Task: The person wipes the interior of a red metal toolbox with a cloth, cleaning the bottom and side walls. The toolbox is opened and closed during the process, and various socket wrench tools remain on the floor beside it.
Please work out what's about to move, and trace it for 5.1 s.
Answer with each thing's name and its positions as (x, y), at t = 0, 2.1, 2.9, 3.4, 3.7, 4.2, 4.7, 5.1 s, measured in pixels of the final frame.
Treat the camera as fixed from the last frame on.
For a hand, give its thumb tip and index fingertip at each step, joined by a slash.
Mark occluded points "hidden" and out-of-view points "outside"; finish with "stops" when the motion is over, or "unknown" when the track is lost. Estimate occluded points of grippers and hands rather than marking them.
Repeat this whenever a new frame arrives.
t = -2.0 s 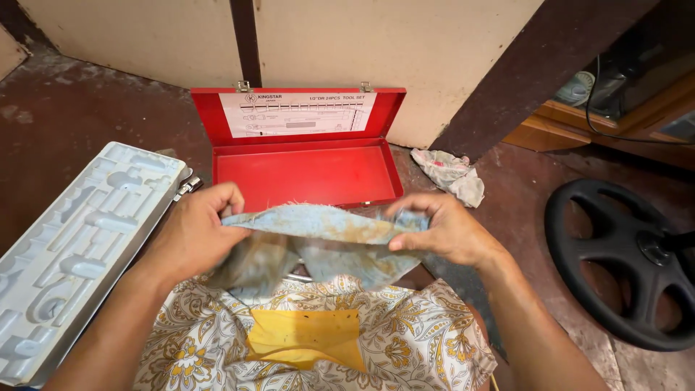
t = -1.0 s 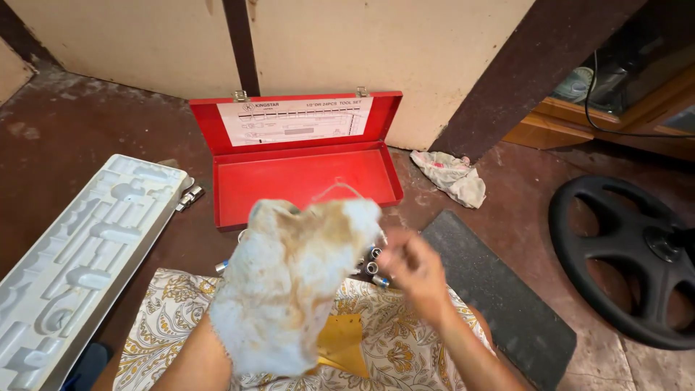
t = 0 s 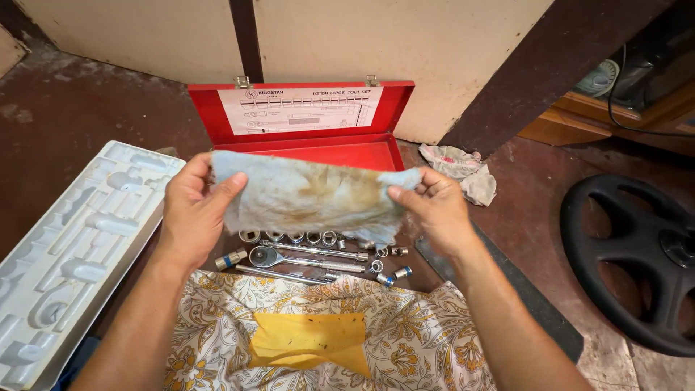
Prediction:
stained light blue cloth: (313, 199) hidden (621, 108) (394, 200) (337, 228) (412, 170) (395, 175) (374, 185)
left hand: (242, 177)/(241, 162) (190, 149)/(175, 120) (268, 226)/(268, 215) (332, 217)/(335, 211) (340, 228)/(346, 215) (260, 210)/(249, 192) (215, 216)/(198, 208) (221, 215)/(210, 208)
right hand: (394, 190)/(396, 184) (462, 146)/(449, 126) (614, 160)/(609, 153) (409, 246)/(399, 236) (347, 258)/(353, 244) (432, 159)/(428, 151) (384, 195)/(383, 186) (371, 196)/(376, 191)

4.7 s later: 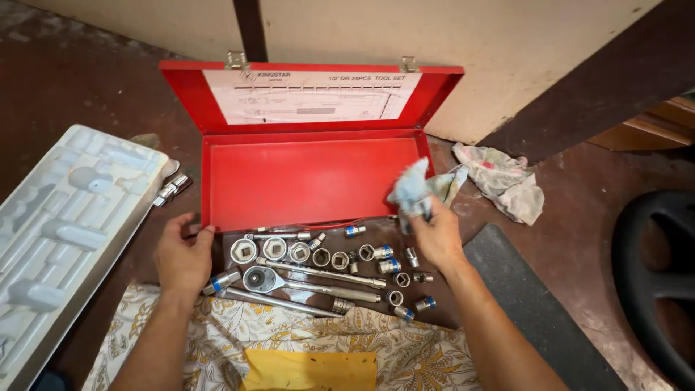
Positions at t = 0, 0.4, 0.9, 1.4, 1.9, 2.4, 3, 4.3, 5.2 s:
stained light blue cloth: (421, 190) (395, 199) (281, 205) (395, 195) (266, 204) (391, 199) (289, 200) (298, 207) (402, 197)
left hand: (209, 228)/(189, 217) (215, 228)/(203, 217) (217, 231)/(198, 211) (222, 232)/(209, 210) (226, 235)/(211, 235) (228, 234)/(213, 233) stops
right hand: (407, 213)/(406, 202) (391, 213)/(396, 206) (279, 219)/(290, 214) (395, 211)/(411, 211) (258, 219)/(275, 223) (388, 212)/(407, 220) (286, 211)/(298, 197) (266, 226)/(278, 219) (379, 215)/(389, 219)

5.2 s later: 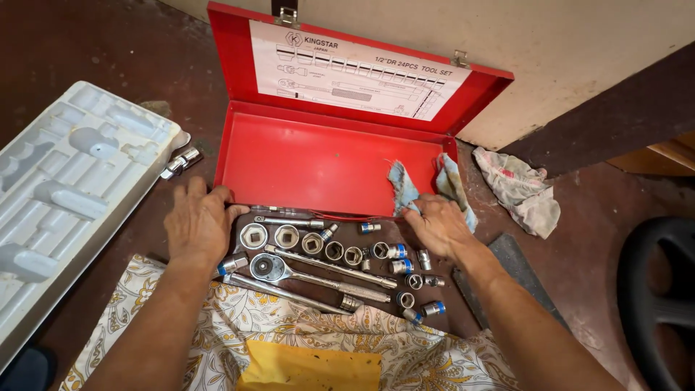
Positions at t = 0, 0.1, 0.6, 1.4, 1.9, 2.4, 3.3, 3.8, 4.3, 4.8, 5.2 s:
stained light blue cloth: (430, 193) (417, 193) (353, 190) (321, 189) (388, 188) (379, 195) (438, 187) (292, 185) (279, 186) (382, 197) (389, 198)
left hand: (247, 211)/(229, 203) (246, 209)/(228, 201) (247, 211)/(228, 201) (239, 210)/(226, 200) (246, 209)/(227, 202) (245, 208)/(226, 201) (248, 206)/(229, 200) (225, 204)/(226, 196) (212, 202)/(228, 163) (245, 211)/(224, 167) (249, 213)/(227, 168)
right hand: (405, 209)/(411, 215) (386, 208)/(393, 214) (320, 211)/(330, 208) (271, 206)/(286, 202) (353, 212)/(361, 206) (335, 207)/(346, 208) (400, 202)/(413, 218) (246, 206)/(256, 197) (228, 220)/(231, 197) (339, 212)/(340, 212) (350, 207)/(355, 219)

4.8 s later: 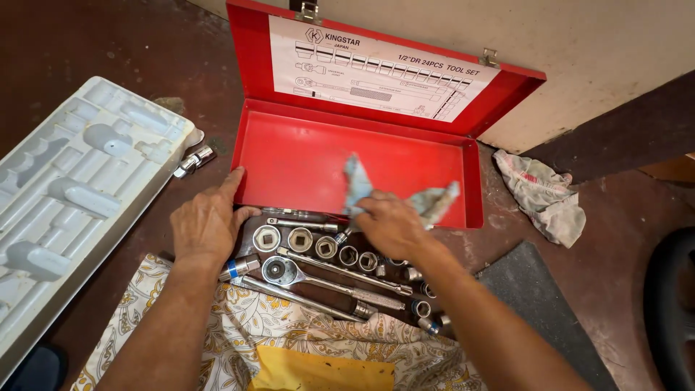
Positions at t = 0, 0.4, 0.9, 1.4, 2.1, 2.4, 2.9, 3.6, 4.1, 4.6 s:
stained light blue cloth: (397, 200) (404, 201) (401, 200) (405, 199) (440, 202) (441, 202) (454, 197) (448, 200) (343, 193) (430, 200)
left hand: (258, 213)/(238, 168) (262, 215)/(241, 169) (259, 208)/(250, 168) (279, 210)/(272, 205) (272, 207)/(273, 204) (273, 207)/(275, 204) (271, 205)/(272, 204) (273, 203)/(270, 204) (261, 205)/(268, 202) (274, 207)/(268, 206)
right hand: (354, 215)/(354, 215) (364, 210)/(369, 222) (366, 203)/(372, 219) (380, 204)/(375, 213) (423, 208)/(420, 216) (422, 209)/(423, 222) (424, 217)/(430, 227) (405, 218)/(415, 225) (295, 203)/(306, 205) (392, 215)/(397, 223)

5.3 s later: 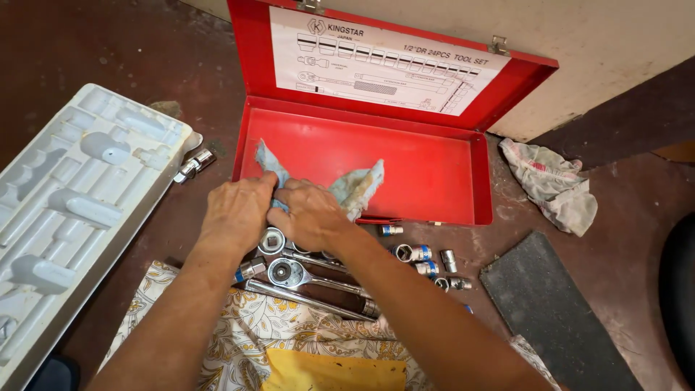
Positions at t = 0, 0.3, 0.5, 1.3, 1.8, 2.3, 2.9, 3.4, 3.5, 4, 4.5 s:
stained light blue cloth: (320, 186) (385, 191) (384, 191) (330, 185) (373, 190) (326, 188) (444, 195) (449, 197) (450, 196) (457, 197) (448, 197)
left hand: (262, 203)/(267, 190) (278, 202)/(267, 200) (276, 202)/(267, 202) (263, 202)/(273, 201) (271, 203)/(269, 206) stops
right hand: (274, 211)/(282, 203) (363, 199)/(349, 207) (367, 202)/(355, 204) (296, 214)/(298, 206) (361, 189)/(356, 197) (306, 202)/(306, 195) (445, 229)/(436, 212) (447, 227)/(433, 215) (446, 225)/(433, 214) (429, 229)/(438, 221) (433, 225)/(428, 214)

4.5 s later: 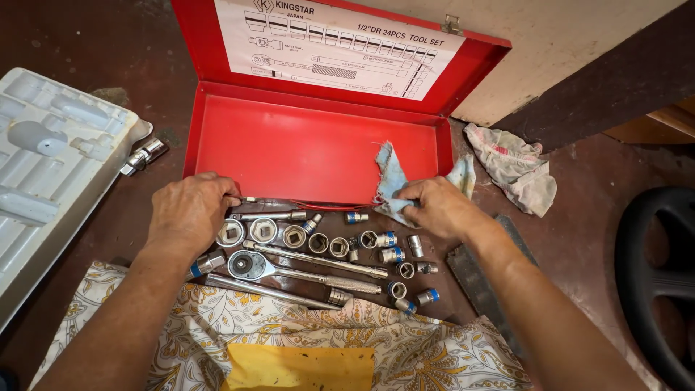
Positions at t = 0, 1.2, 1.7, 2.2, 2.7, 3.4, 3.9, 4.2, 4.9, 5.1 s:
stained light blue cloth: (416, 182) (418, 186) (409, 186) (408, 185) (389, 185) (330, 182) (347, 183) (371, 191) (342, 191) (329, 183)
right hand: (402, 211)/(397, 201) (423, 214)/(408, 201) (388, 212)/(376, 199) (388, 207)/(375, 198) (369, 195)/(369, 200) (288, 211)/(292, 196) (339, 165)/(335, 182) (363, 204)/(366, 198) (315, 196)/(309, 195) (315, 202)/(318, 199)

